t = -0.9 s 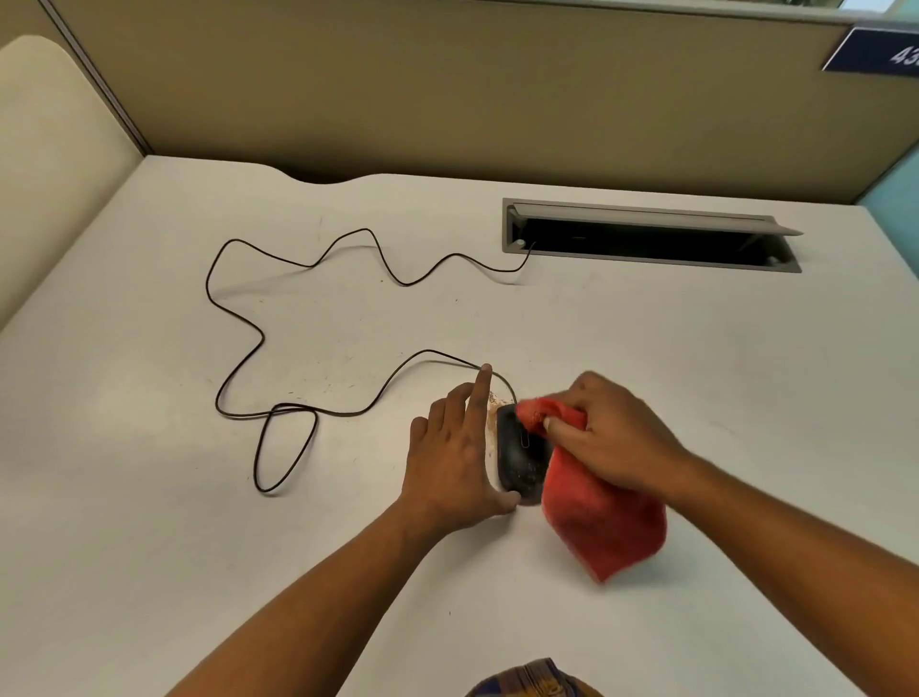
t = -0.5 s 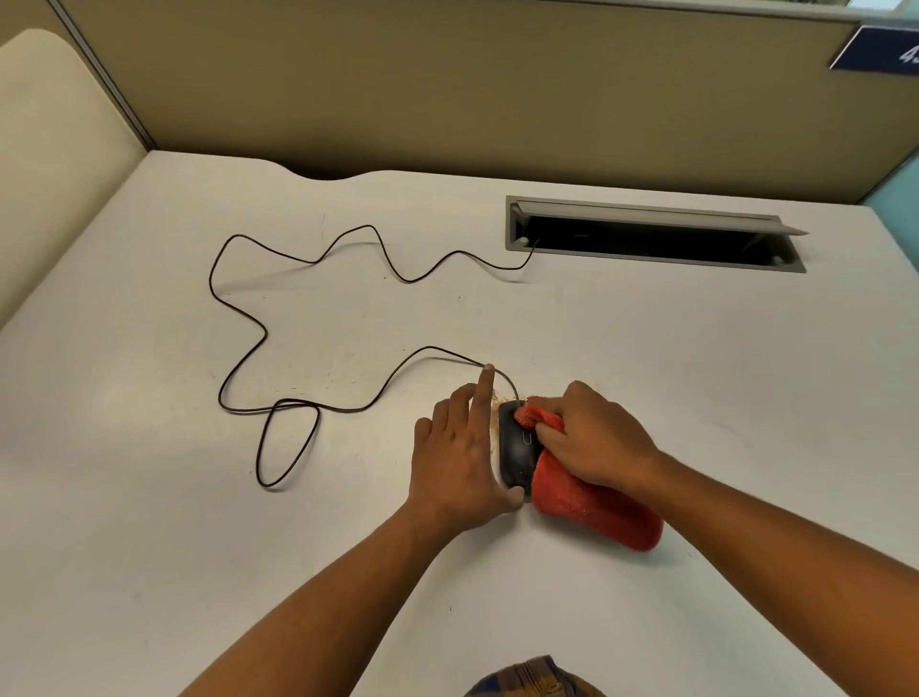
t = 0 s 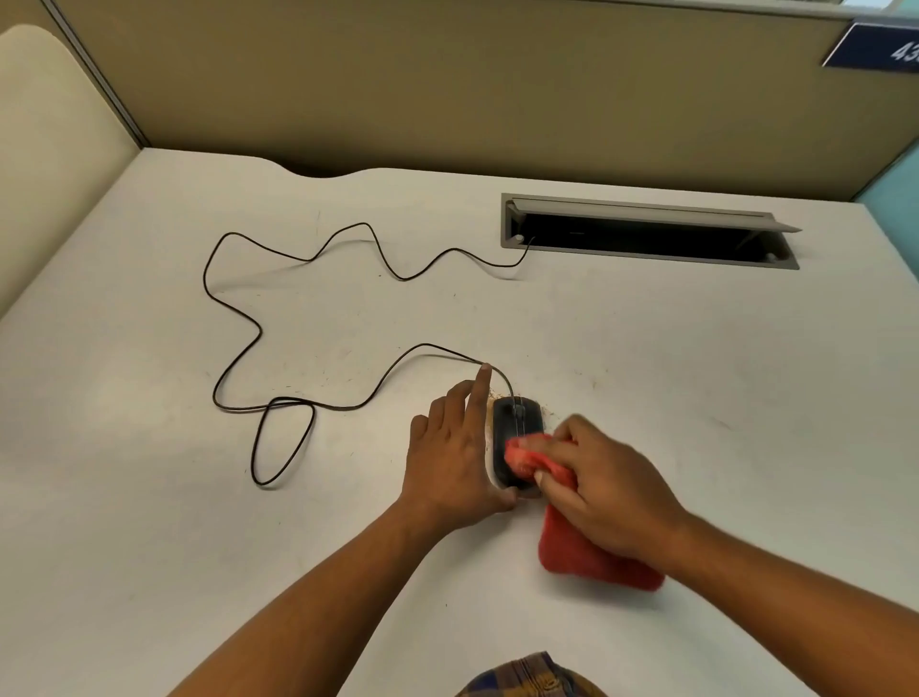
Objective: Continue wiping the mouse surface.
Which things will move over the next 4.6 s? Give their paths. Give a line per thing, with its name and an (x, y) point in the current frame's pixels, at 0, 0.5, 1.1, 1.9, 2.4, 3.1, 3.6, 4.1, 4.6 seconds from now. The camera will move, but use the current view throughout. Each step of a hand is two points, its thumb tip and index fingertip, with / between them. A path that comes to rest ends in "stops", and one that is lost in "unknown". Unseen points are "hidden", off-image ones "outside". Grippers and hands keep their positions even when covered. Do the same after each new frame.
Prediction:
red cleaning cloth: (574, 535) (563, 565) (579, 480) (599, 581) (581, 524) (596, 466) (647, 467) (689, 438) (678, 465)
left hand: (534, 493)/(480, 365) (513, 473)/(483, 368) (543, 499)/(499, 367) (546, 502)/(491, 373) (556, 455)/(551, 437) (542, 369)/(574, 395) (613, 431)/(624, 419) (485, 412)/(474, 385) (455, 449)/(439, 407)
right hand: (537, 471)/(517, 440) (501, 484)/(488, 477) (539, 404)/(538, 413) (546, 501)/(536, 493) (568, 483)/(558, 413) (599, 447)/(587, 428) (661, 437)/(641, 411) (696, 400)/(687, 392) (656, 409)/(687, 361)

